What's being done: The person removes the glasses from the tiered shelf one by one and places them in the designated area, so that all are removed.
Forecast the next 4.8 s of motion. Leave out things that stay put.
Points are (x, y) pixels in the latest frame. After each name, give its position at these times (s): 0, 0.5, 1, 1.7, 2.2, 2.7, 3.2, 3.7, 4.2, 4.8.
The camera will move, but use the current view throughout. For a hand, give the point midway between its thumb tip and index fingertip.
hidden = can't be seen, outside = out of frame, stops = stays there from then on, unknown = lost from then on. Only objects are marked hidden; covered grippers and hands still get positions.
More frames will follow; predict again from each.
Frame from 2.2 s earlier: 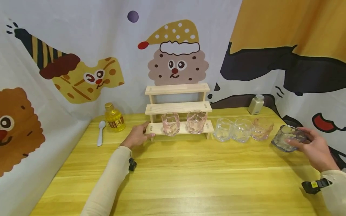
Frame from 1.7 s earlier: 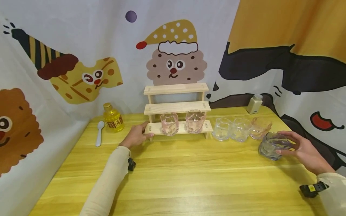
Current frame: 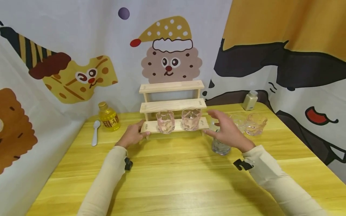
pink glass: (191, 119) (190, 119) (190, 119) (197, 116) (214, 120) (244, 127) (254, 134) (248, 140) (247, 142) (245, 141)
right hand: (207, 121) (192, 114) (190, 114) (195, 111) (214, 114) (244, 121) (256, 128) (249, 136) (247, 137) (244, 138)

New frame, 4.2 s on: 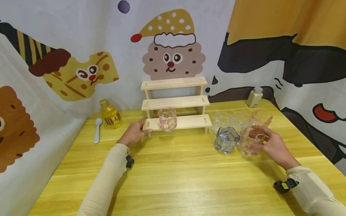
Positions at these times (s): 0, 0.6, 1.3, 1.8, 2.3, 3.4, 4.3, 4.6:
pink glass: (168, 119) (168, 119) (168, 119) (168, 119) (167, 118) (178, 120) (222, 122) (239, 124)
right hand: (251, 135) (249, 137) (223, 130) (173, 117) (166, 115) (176, 116) (220, 118) (238, 119)

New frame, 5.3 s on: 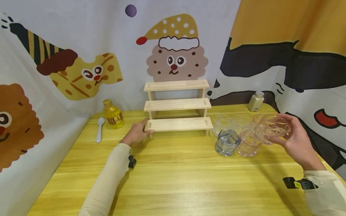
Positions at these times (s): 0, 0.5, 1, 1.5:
pink glass: (270, 130) (285, 134) (280, 142) (273, 143)
right hand: (273, 125) (291, 128) (285, 138) (277, 140)

